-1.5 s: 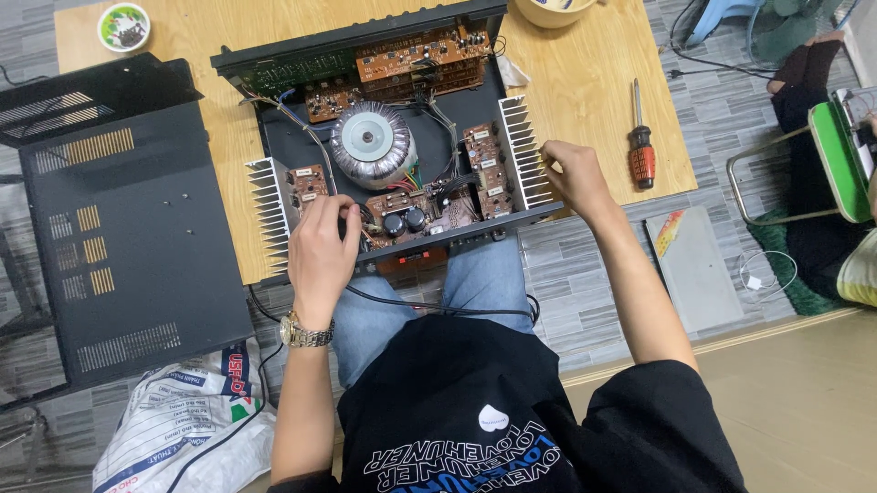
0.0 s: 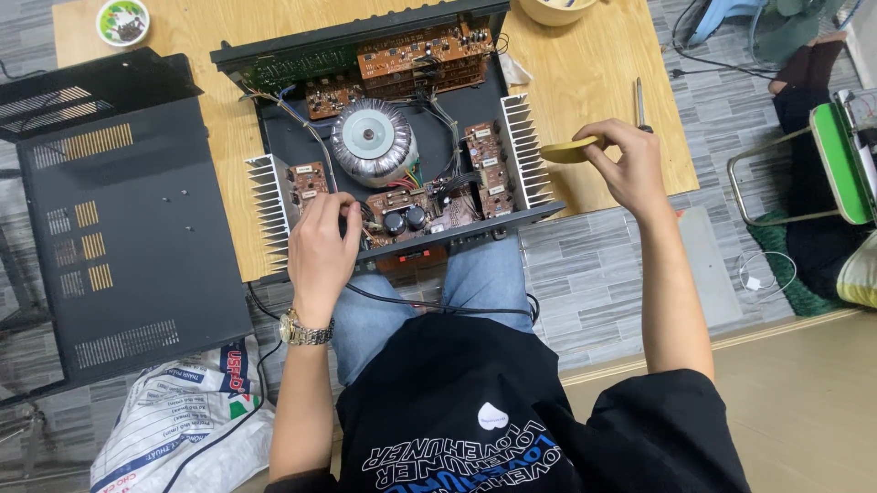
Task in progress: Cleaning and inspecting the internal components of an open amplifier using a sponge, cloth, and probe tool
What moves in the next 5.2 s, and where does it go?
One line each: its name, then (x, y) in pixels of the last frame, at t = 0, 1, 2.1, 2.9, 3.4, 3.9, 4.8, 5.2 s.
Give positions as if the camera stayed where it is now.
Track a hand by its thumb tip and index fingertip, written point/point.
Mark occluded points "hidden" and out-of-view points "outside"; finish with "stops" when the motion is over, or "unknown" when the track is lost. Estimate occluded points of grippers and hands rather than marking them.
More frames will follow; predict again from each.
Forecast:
round yellow sponge: (567, 149) (561, 142) (541, 146) (530, 148) (548, 150) (548, 158) (547, 166) (589, 133)
right hand: (587, 146)/(577, 137) (569, 143)/(565, 136) (531, 157)/(528, 145) (524, 156)/(523, 145) (551, 156)/(556, 123) (539, 162)/(540, 147) (558, 175)/(546, 164) (596, 148)/(600, 145)

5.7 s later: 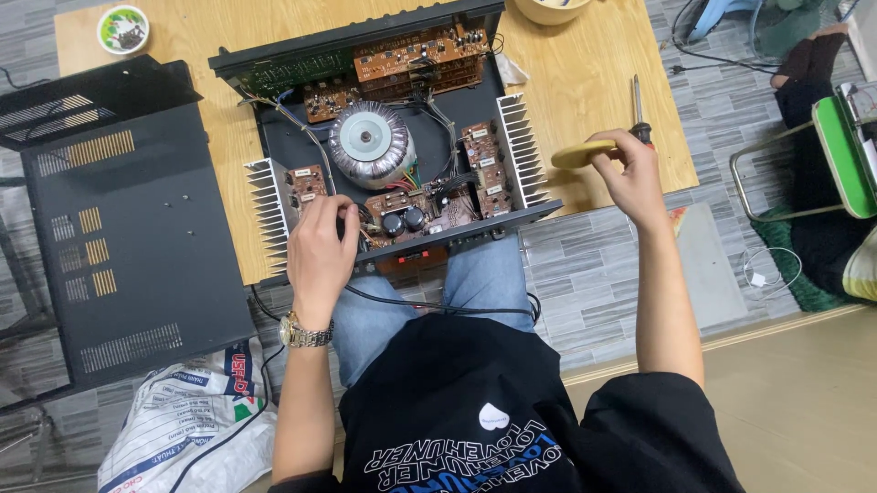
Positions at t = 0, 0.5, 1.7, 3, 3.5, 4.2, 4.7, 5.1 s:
round yellow sponge: (581, 153) (569, 152) (561, 141) (537, 159) (536, 158) (540, 162) (543, 166) (573, 155)
right hand: (593, 150)/(586, 144) (586, 150)/(574, 141) (581, 136)/(568, 127) (549, 163)/(543, 156) (550, 166)/(542, 157) (550, 177)/(550, 173) (552, 167)/(552, 167) (591, 161)/(589, 154)

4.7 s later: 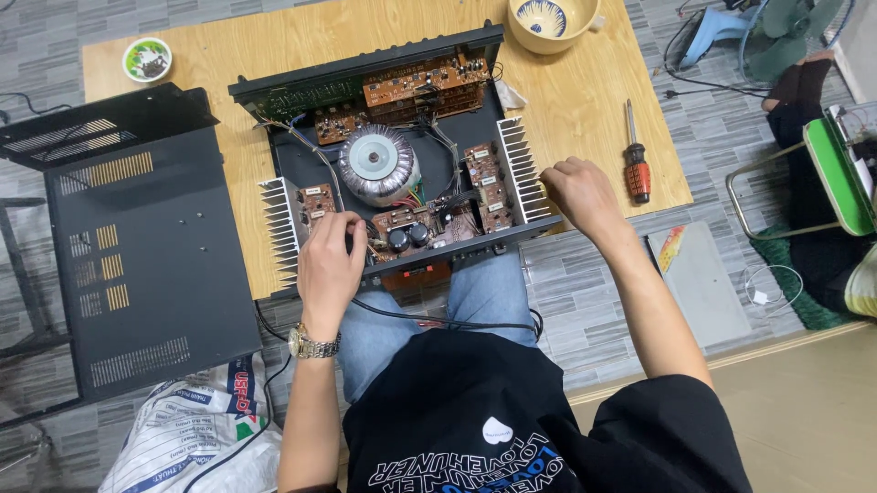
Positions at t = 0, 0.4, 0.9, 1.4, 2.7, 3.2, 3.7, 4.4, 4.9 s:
round yellow sponge: (543, 185) (571, 175) (571, 173) (563, 174) (546, 192) (560, 188) stops
right hand: (551, 186)/(551, 186) (588, 180)/(586, 174) (587, 172)/(581, 162) (578, 172)/(570, 163) (546, 200)/(539, 193) (579, 185)/(570, 179) (581, 181)/(574, 176) (576, 175)/(573, 164) (570, 182)/(569, 170)

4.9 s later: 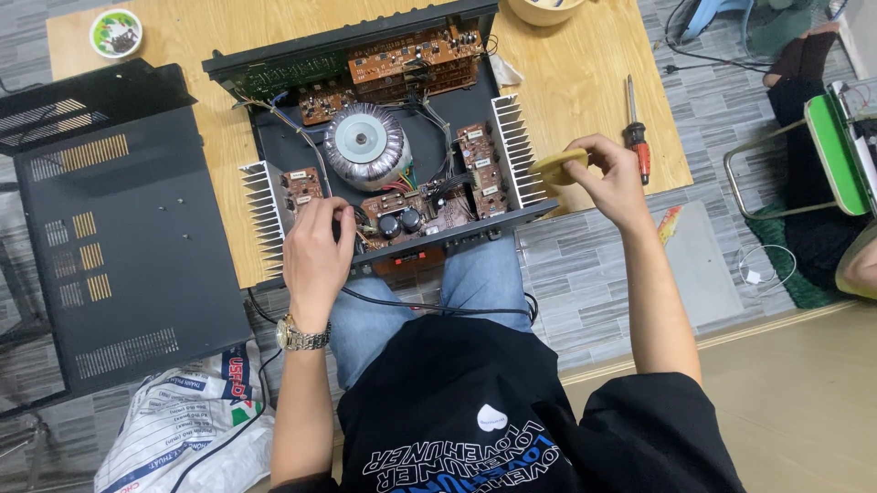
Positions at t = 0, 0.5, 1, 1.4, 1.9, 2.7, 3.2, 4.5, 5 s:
round yellow sponge: (559, 166) (540, 170) (535, 174) (542, 183) (589, 154) (582, 153) (538, 171) (568, 174) (545, 171)
right hand: (568, 164)/(566, 151) (547, 173)/(543, 159) (540, 180)/(536, 173) (545, 190)/(543, 185) (599, 155)/(601, 142) (588, 140)/(595, 131) (532, 178)/(546, 157) (571, 174)/(576, 166) (543, 173)/(553, 162)

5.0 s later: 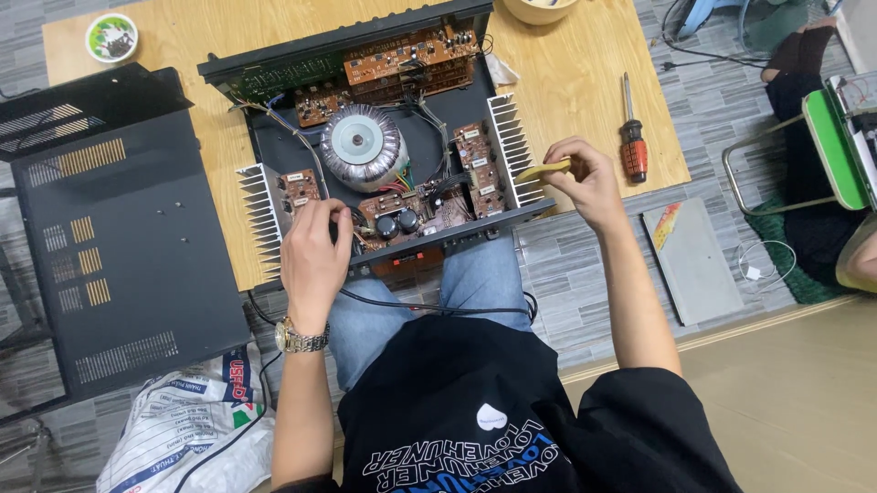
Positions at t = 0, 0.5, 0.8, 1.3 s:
round yellow sponge: (543, 170) (539, 182) (539, 187) (585, 164)
right hand: (540, 172)/(550, 161) (537, 188)/(535, 182) (551, 193)/(544, 189) (595, 165)/(594, 161)

